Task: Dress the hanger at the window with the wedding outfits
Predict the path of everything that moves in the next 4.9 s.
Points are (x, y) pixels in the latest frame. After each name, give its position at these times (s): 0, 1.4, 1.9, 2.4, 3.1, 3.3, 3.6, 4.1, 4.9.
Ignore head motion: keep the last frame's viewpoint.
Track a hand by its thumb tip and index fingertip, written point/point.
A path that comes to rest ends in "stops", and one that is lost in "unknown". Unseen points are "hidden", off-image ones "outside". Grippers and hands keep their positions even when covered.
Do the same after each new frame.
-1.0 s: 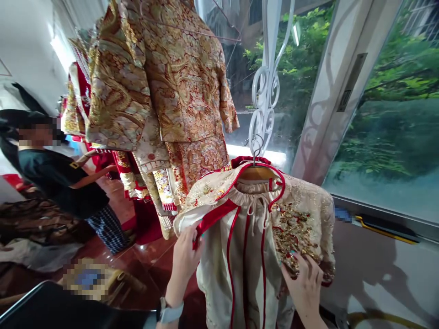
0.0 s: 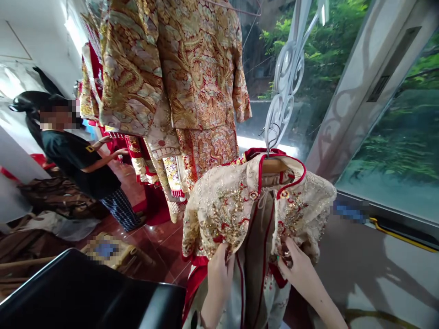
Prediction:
cream sequined jacket with red trim: (255, 219) (248, 220) (251, 218) (251, 231) (252, 216) (251, 218) (243, 227) (252, 219) (253, 216)
left hand: (231, 257)/(233, 251) (151, 266)/(157, 260) (149, 282)/(146, 277) (241, 321)/(253, 313) (186, 220)/(185, 214) (177, 217)/(178, 214) (145, 270)/(141, 265) (226, 268)/(209, 258) (192, 241)/(188, 231)
right hand: (282, 258)/(277, 241) (268, 175)/(272, 159) (270, 174)/(268, 157) (270, 176)/(269, 157) (253, 194)/(255, 190) (253, 179)/(248, 173) (261, 167)/(258, 156) (296, 210)/(308, 189) (306, 233)/(304, 216)

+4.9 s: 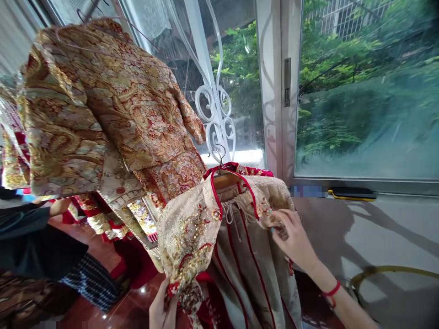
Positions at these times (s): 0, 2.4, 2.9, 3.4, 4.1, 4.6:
cream sequined jacket with red trim: (230, 233) (238, 223) (238, 223) (237, 233) (234, 232) (236, 236)
left hand: (174, 289)/(170, 278) (185, 297)/(170, 283) outside/(153, 327) (235, 298)/(219, 284) (230, 272)/(232, 265) (253, 255)/(253, 243)

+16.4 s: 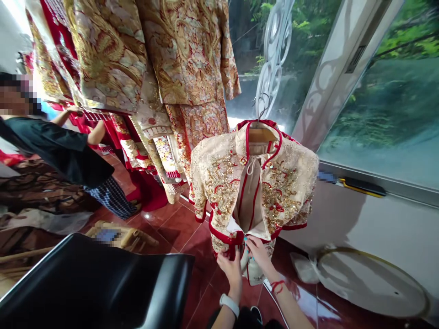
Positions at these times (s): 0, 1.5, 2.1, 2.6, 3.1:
left hand: (241, 246)/(234, 243) (246, 213)/(248, 209) (233, 205)/(232, 207) (192, 161)/(189, 161) (188, 160)/(181, 158)
right hand: (243, 239)/(246, 246) (255, 189)/(256, 199) (301, 164)/(310, 156) (315, 160)/(307, 160) (316, 145)/(312, 149)

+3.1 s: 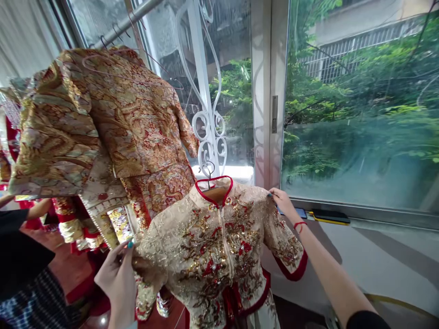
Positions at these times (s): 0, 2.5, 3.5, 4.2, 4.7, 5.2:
cream sequined jacket with red trim: (221, 249) (215, 257) (225, 246) (219, 248) (215, 255) (212, 255)
right hand: (271, 195)/(269, 198) (260, 230)/(267, 210) (267, 189)/(271, 195) (251, 185)/(253, 188) (244, 191)/(248, 197) (256, 197)/(254, 192)

